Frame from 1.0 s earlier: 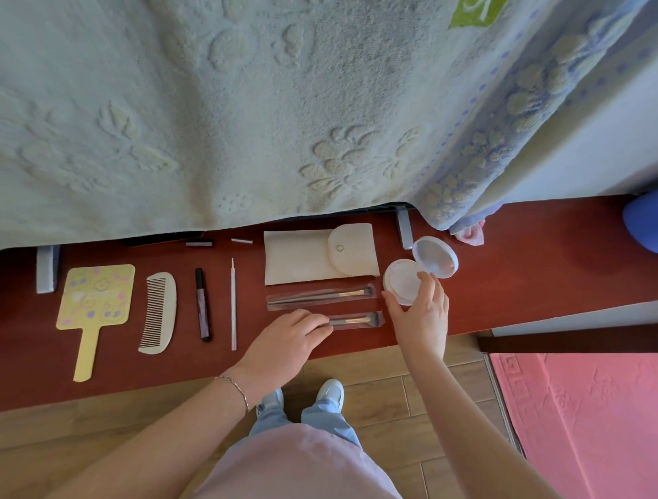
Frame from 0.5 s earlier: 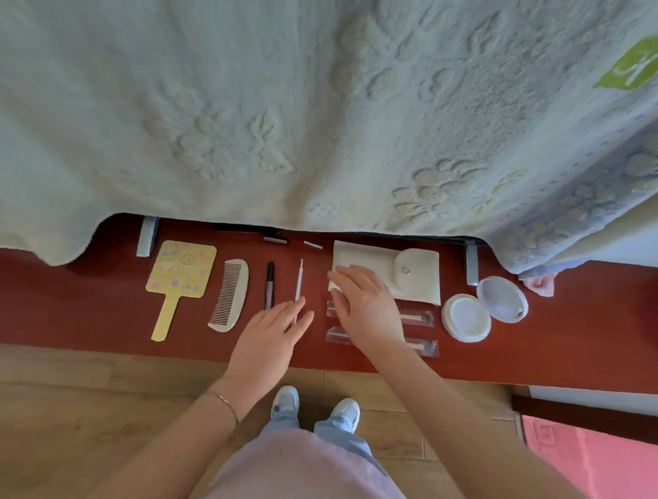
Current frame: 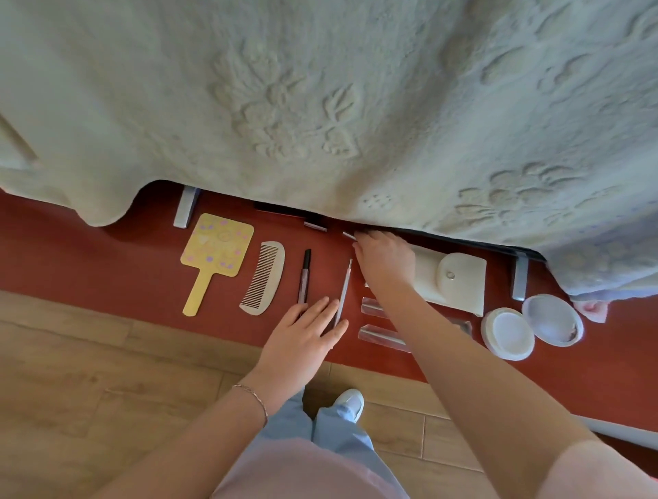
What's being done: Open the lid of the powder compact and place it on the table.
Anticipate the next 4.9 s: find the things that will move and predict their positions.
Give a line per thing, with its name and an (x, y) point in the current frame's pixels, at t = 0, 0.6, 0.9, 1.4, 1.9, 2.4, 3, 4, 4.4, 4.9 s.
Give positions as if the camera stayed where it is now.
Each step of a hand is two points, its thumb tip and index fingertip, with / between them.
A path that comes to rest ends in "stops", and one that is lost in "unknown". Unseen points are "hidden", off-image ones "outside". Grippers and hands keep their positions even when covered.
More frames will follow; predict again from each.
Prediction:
short dark cap: (316, 226) (316, 226) (316, 226) (311, 228) (315, 244) (313, 233) (313, 233) (313, 233) (313, 233) (302, 237)
dark makeup pen: (304, 278) (304, 278) (304, 278) (310, 289) (315, 293) (309, 286) (307, 285) (314, 292) stops
cream comb: (263, 278) (263, 278) (263, 278) (263, 278) (263, 278) (263, 278) (263, 278) (279, 281) stops
left hand: (315, 346)/(339, 324) (317, 348)/(342, 321) (301, 332)/(316, 301) (303, 342)/(315, 319) (308, 344)/(320, 319) (303, 340)/(315, 313) (300, 342)/(313, 314) (269, 329)/(278, 291) (243, 303)/(246, 270) (219, 324)/(230, 277)
right hand: (361, 258)/(360, 254) (361, 253)/(360, 241) (347, 239)/(342, 232) (331, 244)/(326, 237) (331, 251)/(326, 237) (359, 248)/(358, 245) (360, 246)/(357, 236) (328, 313)/(309, 297) (331, 257)/(319, 240) (330, 252)/(319, 248)

